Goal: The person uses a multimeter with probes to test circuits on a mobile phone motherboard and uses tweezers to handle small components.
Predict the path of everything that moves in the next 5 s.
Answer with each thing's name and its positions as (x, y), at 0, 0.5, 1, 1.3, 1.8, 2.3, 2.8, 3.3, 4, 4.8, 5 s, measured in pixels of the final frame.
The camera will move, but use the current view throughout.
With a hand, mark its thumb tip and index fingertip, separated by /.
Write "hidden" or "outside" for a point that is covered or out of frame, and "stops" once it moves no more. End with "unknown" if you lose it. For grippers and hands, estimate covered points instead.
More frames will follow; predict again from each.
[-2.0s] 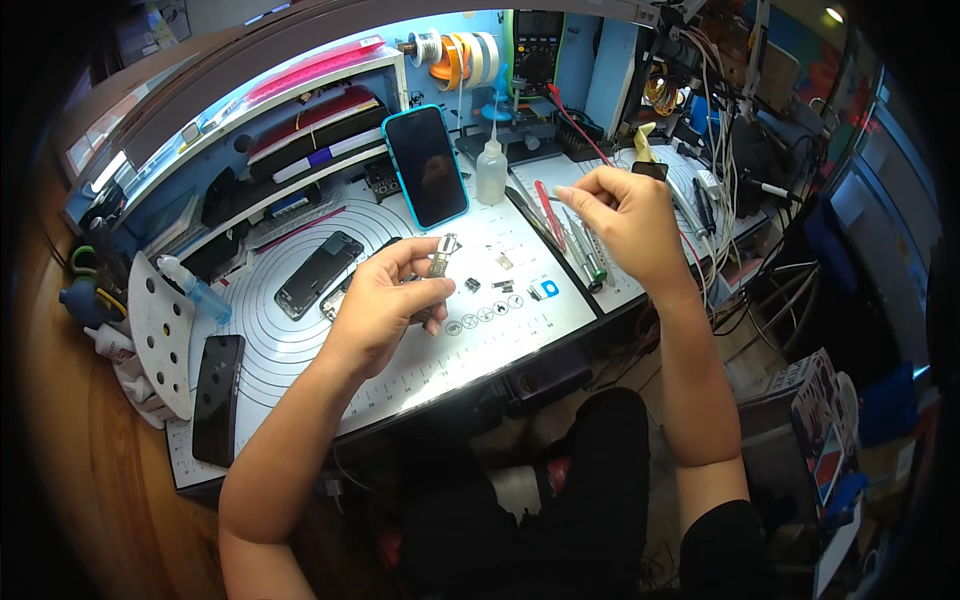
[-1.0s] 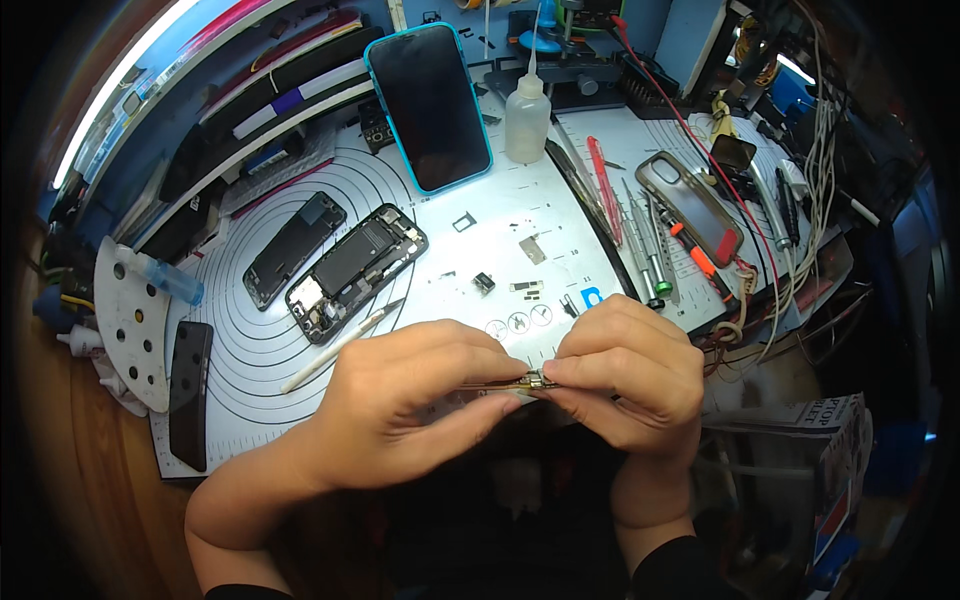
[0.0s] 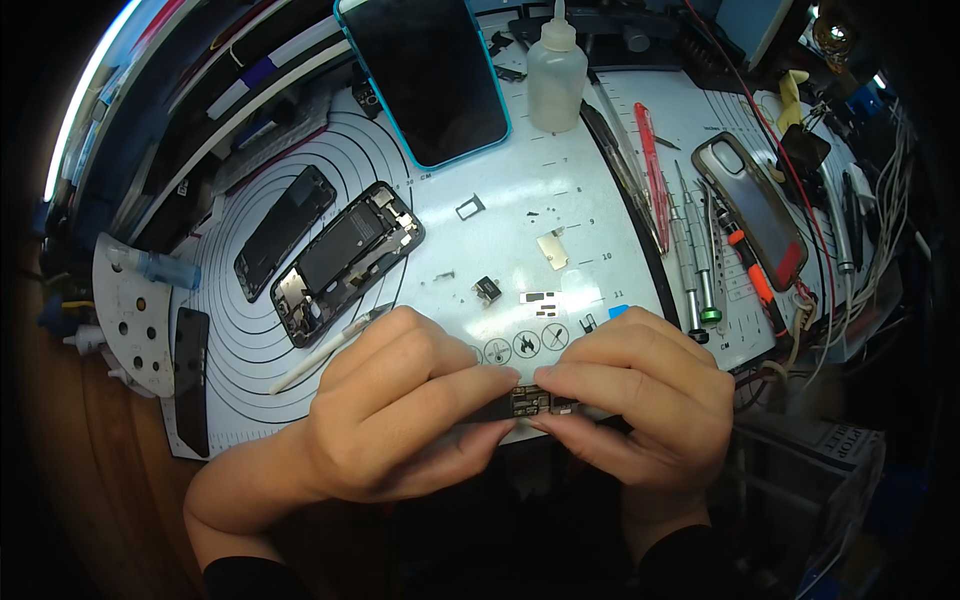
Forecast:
right hand: (543, 417)/(552, 369) (547, 415)/(554, 370) (548, 413)/(557, 371) (549, 414)/(558, 372) (551, 410)/(558, 373) (547, 411)/(563, 376) (550, 412)/(564, 384) (550, 417)/(564, 378) (552, 420)/(569, 384) (557, 410)/(570, 384) unknown

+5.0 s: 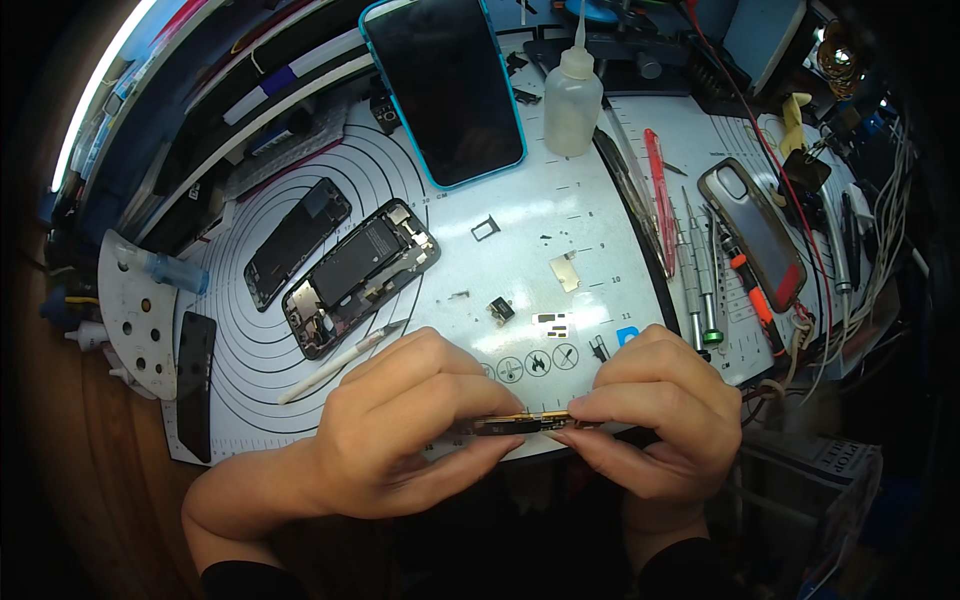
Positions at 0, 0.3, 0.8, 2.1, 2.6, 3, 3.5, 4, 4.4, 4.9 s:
phone motherboard: (514, 424) (513, 425) (512, 427) (510, 433) (514, 378) (533, 403) (532, 422) stops
left hand: (502, 438)/(509, 400) (502, 440)/(509, 402) (502, 442)/(507, 401) (498, 451)/(501, 405) (490, 415)/(503, 293) (495, 414)/(531, 365) (499, 413)/(528, 378) (502, 411)/(531, 381) (499, 412)/(529, 382) (494, 410)/(524, 380)

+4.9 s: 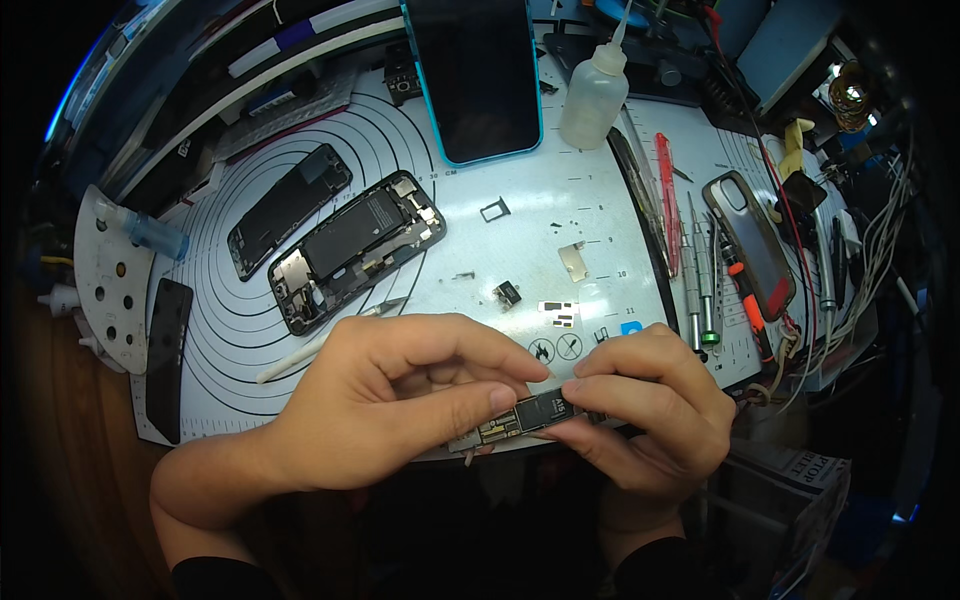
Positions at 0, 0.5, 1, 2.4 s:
left hand: (498, 398)/(528, 369) (481, 376)/(523, 376) (481, 370)/(524, 374) (481, 359)/(522, 373)

